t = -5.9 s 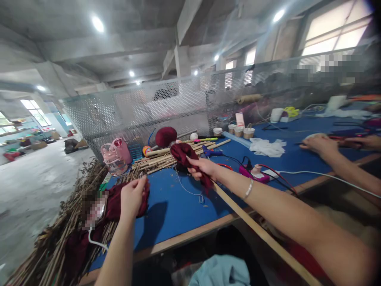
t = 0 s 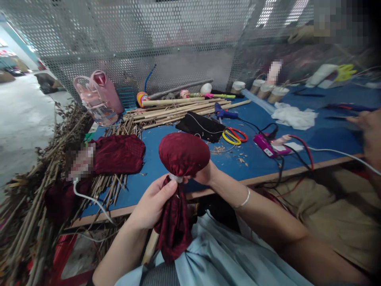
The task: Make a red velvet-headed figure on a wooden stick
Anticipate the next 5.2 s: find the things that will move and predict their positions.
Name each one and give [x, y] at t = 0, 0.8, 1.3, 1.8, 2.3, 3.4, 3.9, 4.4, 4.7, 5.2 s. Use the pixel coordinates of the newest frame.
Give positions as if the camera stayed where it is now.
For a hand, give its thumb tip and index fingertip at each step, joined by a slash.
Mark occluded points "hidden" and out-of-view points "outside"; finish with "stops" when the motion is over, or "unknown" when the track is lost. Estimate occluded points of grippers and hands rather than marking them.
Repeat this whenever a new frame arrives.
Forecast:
red velvet-headed figure on a wooden stick: [177, 191] [171, 183] [168, 181] [196, 192] [164, 182] [149, 142] [148, 111] [158, 157] [163, 170] [158, 174]
thin white string: hidden [183, 182] [182, 181] [204, 171] [214, 149] hidden hidden hidden [188, 141] [189, 141]
left hand: [178, 180]/[186, 177] [171, 176]/[168, 175] [167, 174]/[164, 172] [196, 198]/[192, 197] [164, 180]/[162, 172] [150, 118]/[154, 123] [139, 73]/[153, 82] [144, 144]/[151, 142] [148, 163]/[153, 155] [147, 168]/[148, 160]
right hand: [189, 157]/[193, 167] [193, 187]/[196, 194] [206, 190]/[217, 208] [151, 157]/[170, 157] [188, 147]/[195, 157] [217, 112]/[218, 108] [170, 129]/[153, 104] [215, 262]/[204, 257] [212, 140]/[209, 126] [203, 125]/[205, 122]

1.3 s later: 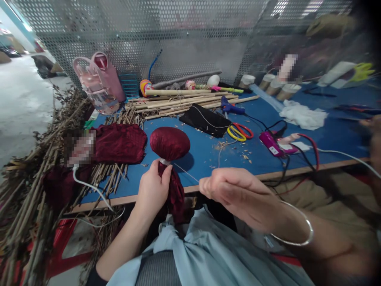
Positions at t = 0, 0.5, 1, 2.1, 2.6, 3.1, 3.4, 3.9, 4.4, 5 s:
red velvet-headed figure on a wooden stick: [170, 173] [199, 186] [166, 174] [153, 131] [154, 97] [161, 148] [165, 162] [160, 165] [162, 166] [159, 167]
thin white string: [188, 173] [213, 163] [221, 143] hidden hidden hidden [191, 134] [192, 135] [179, 131] [202, 138]
left hand: [169, 166]/[166, 164] [198, 192]/[194, 190] [167, 171]/[164, 164] [155, 105]/[159, 111] [146, 52]/[161, 64] [147, 133]/[155, 132] [150, 154]/[156, 146] [149, 159]/[151, 150] [150, 158]/[152, 148] [140, 152]/[147, 147]
right hand: [217, 183]/[225, 202] [157, 146]/[177, 147] [194, 139]/[201, 150] [227, 104]/[228, 100] [177, 118]/[160, 90] [214, 254]/[203, 248] [217, 134]/[215, 119] [209, 118]/[211, 115] [175, 90]/[175, 91] [219, 204]/[212, 200]

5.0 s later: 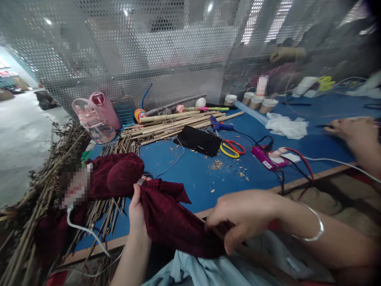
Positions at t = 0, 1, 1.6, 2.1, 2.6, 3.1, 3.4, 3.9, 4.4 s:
red velvet-headed figure on a wooden stick: [156, 200] [170, 190] [161, 164] [151, 137] [166, 181] [164, 182] [167, 178] stops
left hand: [137, 183]/[143, 178] [158, 169]/[166, 168] unknown
right hand: [221, 239]/[214, 233] [197, 167]/[191, 156] [213, 166]/[213, 166] [164, 224]/[165, 190] outside [223, 140]/[220, 135] [222, 140]/[220, 133] [222, 134]/[225, 128] [223, 142]/[225, 137]

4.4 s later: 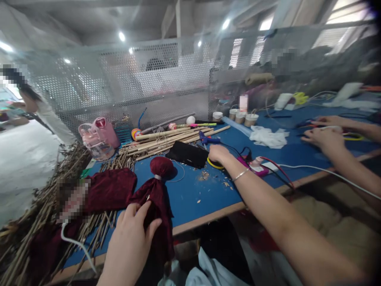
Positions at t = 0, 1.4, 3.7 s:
red velvet-headed figure on a wooden stick: [155, 191] [146, 182] [154, 182]
scissors with red and yellow handles: [214, 162] [187, 206] [198, 201]
left hand: [153, 220]/[150, 206] [131, 181]/[137, 185] [157, 208]/[154, 207]
right hand: [210, 154]/[212, 150] [194, 203]/[183, 213] [203, 194]/[196, 215]

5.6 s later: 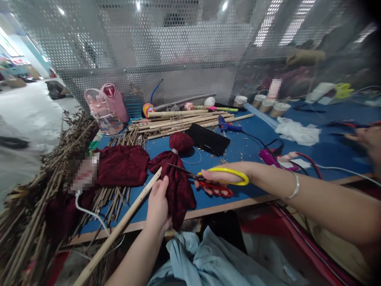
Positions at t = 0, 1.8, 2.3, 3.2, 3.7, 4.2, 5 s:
scissors with red and yellow handles: [205, 180] hidden [198, 178] [193, 177] [190, 178] [194, 178] [201, 178]
left hand: [170, 176]/[172, 174] [186, 186]/[184, 190] [173, 178]/[172, 185] unknown

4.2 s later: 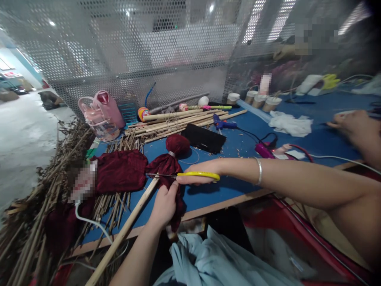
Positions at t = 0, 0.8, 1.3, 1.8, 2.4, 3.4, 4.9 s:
red velvet-headed figure on a wooden stick: [166, 165] [169, 168] [171, 167] [171, 167] [177, 169] [169, 166] [166, 165]
scissors with red and yellow handles: [192, 177] [199, 177] [197, 168] [213, 174] [218, 173] [216, 183] [180, 192]
left hand: [177, 180]/[178, 189] [179, 188]/[177, 199] [185, 193]/[182, 203] [133, 159]/[94, 153] [168, 185]/[167, 189] [180, 180]/[163, 173] [152, 171]/[148, 169]

